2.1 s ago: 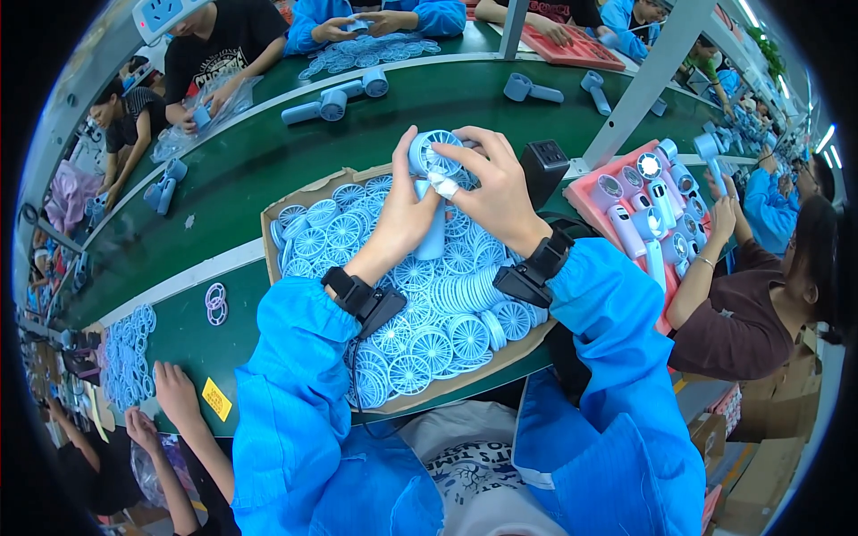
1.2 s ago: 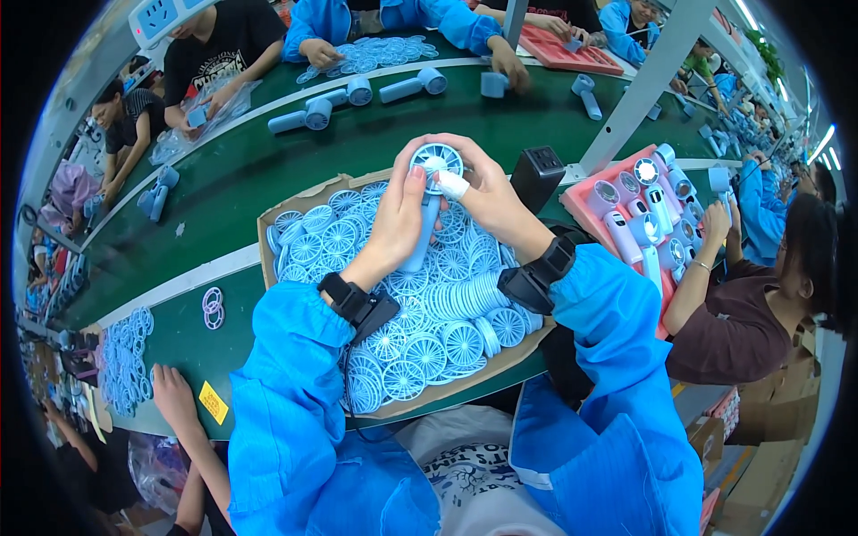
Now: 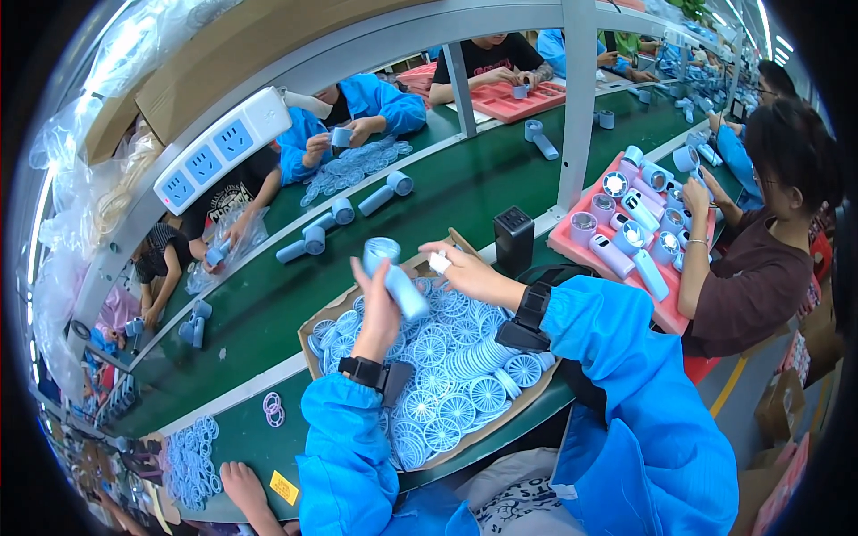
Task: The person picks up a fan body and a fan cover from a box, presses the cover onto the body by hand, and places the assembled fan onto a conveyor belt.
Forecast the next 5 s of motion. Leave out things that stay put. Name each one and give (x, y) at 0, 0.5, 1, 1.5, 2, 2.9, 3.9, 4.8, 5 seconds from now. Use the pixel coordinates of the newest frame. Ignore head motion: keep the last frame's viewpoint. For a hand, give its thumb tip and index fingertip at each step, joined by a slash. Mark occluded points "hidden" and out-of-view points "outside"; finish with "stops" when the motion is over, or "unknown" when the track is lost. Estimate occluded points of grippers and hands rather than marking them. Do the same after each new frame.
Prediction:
light blue handheld fan body: (394, 277) (359, 261) stops
round blue spoked fan cover: (381, 249) (350, 268) stops
light blue handheld fan body: (540, 138) (540, 138) (540, 138) (531, 140) (521, 141) (380, 275) (392, 274) (397, 277) (403, 277)
round blue spoked fan cover: hidden hidden hidden hidden hidden (412, 282) (422, 257) (423, 249) (424, 243)
left hand: (391, 260)/(370, 252) (429, 301)/(434, 289) (427, 309)/(439, 292) (432, 315)/(439, 298) (430, 309)/(437, 292) (388, 262)/(396, 255) (416, 267)/(359, 234) (409, 259)/(369, 237) (416, 260)/(380, 240)
right hand: (432, 260)/(421, 253) (433, 287)/(427, 286) (510, 125)/(509, 126) (538, 156)/(548, 146) (518, 167)/(520, 155) (427, 306)/(419, 301) (428, 257)/(421, 248) (434, 261)/(416, 242) (436, 261)/(420, 245)

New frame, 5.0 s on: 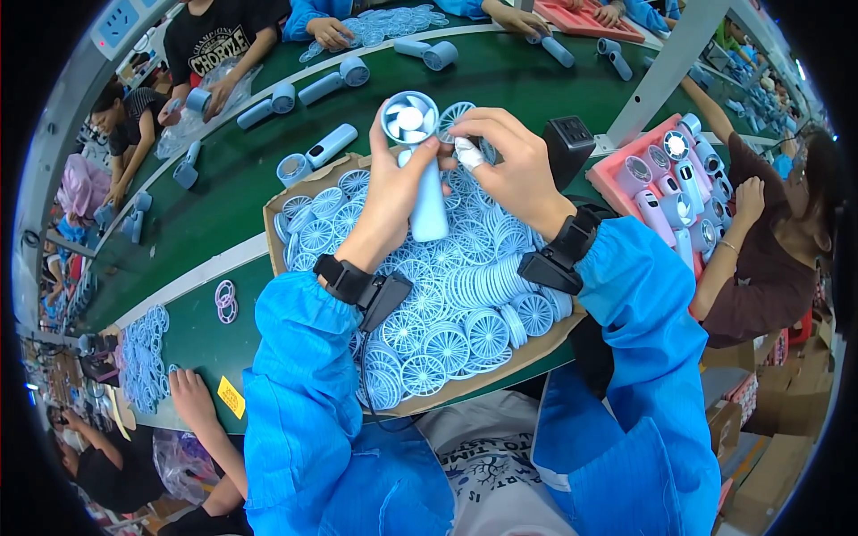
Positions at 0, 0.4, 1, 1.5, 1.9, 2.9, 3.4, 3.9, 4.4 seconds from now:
light blue handheld fan body: (420, 161) (403, 156) (409, 156) (425, 176) (427, 180) (434, 180) (316, 156) stops
round blue spoked fan cover: (459, 125) (446, 126) (458, 121) (445, 137) (440, 140) (439, 139) hidden hidden hidden
left hand: (440, 143)/(395, 109) (437, 146)/(370, 97) (439, 148)/(375, 95) (443, 174)/(413, 112) (452, 177)/(421, 118) (446, 157)/(426, 119) (385, 131)/(375, 109) (444, 199)/(449, 187) (452, 214)/(455, 200)
right hand: (467, 151)/(455, 126) (456, 160)/(444, 128) (458, 157)/(452, 110) (455, 170)/(441, 126) (455, 161)/(438, 125) (459, 133)/(446, 116) (450, 181)/(438, 166) (565, 45)/(556, 34) (592, 66)/(590, 56)

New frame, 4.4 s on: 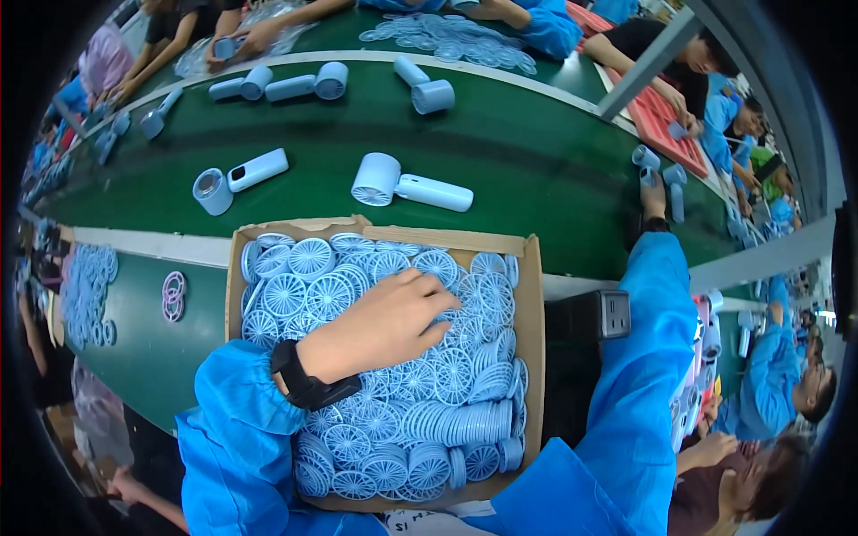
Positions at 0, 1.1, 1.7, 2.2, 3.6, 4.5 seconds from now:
light blue handheld fan body: (648, 167) (389, 239) (405, 249) (387, 237) (416, 321) (452, 322)
round blue spoked fan cover: hidden hidden hidden (415, 323) (489, 312) (489, 278)
left hand: (444, 327)/(453, 307) (421, 213)/(415, 178) (436, 221)/(401, 162) (418, 209)/(384, 155) (470, 302)/(436, 150) (471, 297)/(465, 200)
right hand: (644, 178)/(647, 166) (439, 368)/(404, 357) (427, 363)/(411, 340) (430, 332)/(418, 307) (529, 318)/(471, 275) (474, 310)/(489, 276)

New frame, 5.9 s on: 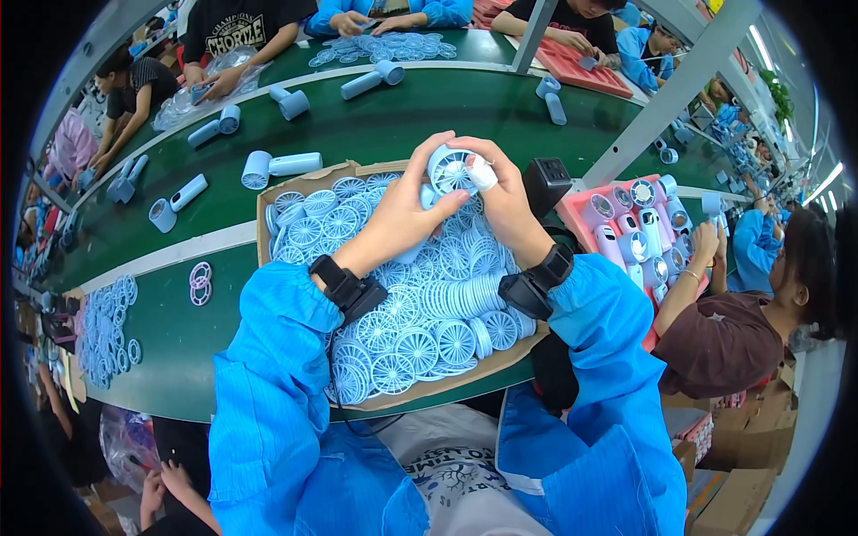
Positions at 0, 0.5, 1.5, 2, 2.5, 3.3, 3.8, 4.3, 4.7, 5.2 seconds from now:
light blue handheld fan body: (433, 204) (355, 147) stops
light blue handheld fan body: (551, 98) (551, 98) (545, 103) (416, 173) (390, 173) (408, 162) (409, 167) (433, 187) (434, 192) (431, 199)
round blue spoked fan cover: hidden hidden hidden hidden (427, 202) (461, 164) (456, 159) (455, 157) (453, 158) (444, 158)
left hand: (464, 193)/(451, 140) (392, 141)/(382, 122) (438, 191)/(452, 183) (420, 165)/(417, 153) (414, 156)/(371, 127) (441, 169)/(382, 99) (434, 161)/(384, 111) (444, 185)/(428, 127) (445, 186)/(430, 128) (442, 181)/(435, 145)
right hand: (468, 161)/(451, 138) (474, 160)/(457, 149) (543, 112)/(554, 106) (481, 183)/(459, 161) (445, 226)/(428, 207) (458, 171)/(463, 141) (447, 186)/(447, 147) (450, 185)/(449, 147) (453, 186)/(447, 150) (447, 179)/(439, 141)

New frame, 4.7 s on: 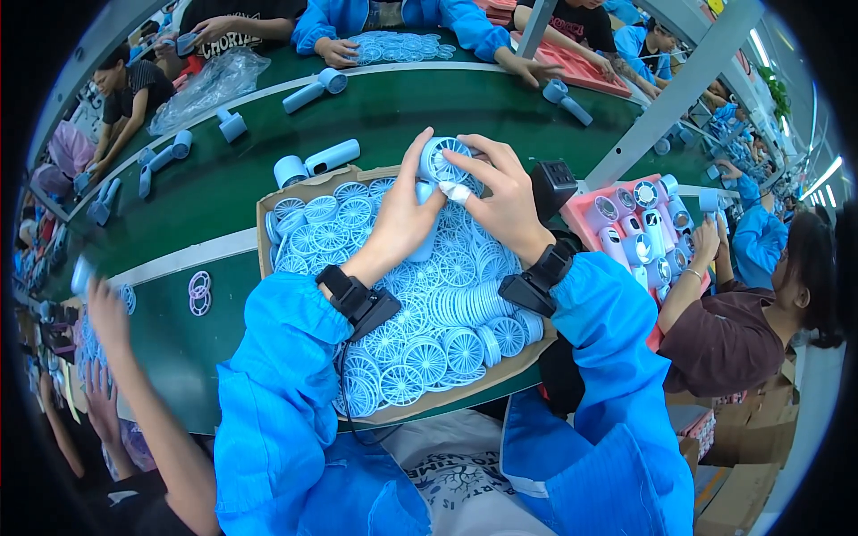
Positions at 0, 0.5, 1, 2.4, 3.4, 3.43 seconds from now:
light blue handheld fan body: (432, 194) (429, 202) (431, 197) (389, 121) stops
round blue spoked fan cover: (449, 159) (440, 160) (447, 164) (363, 131) stops
left hand: (446, 190)/(429, 131) (443, 184)/(434, 148) (443, 169)/(442, 136) (398, 156)/(405, 150) (417, 198)/(426, 195) (419, 197)/(428, 193)
right hand: (455, 189)/(448, 153) (448, 182)/(439, 144) (464, 159)/(450, 134) (418, 232)/(408, 223) (552, 167)/(529, 133) (565, 165)/(546, 127)

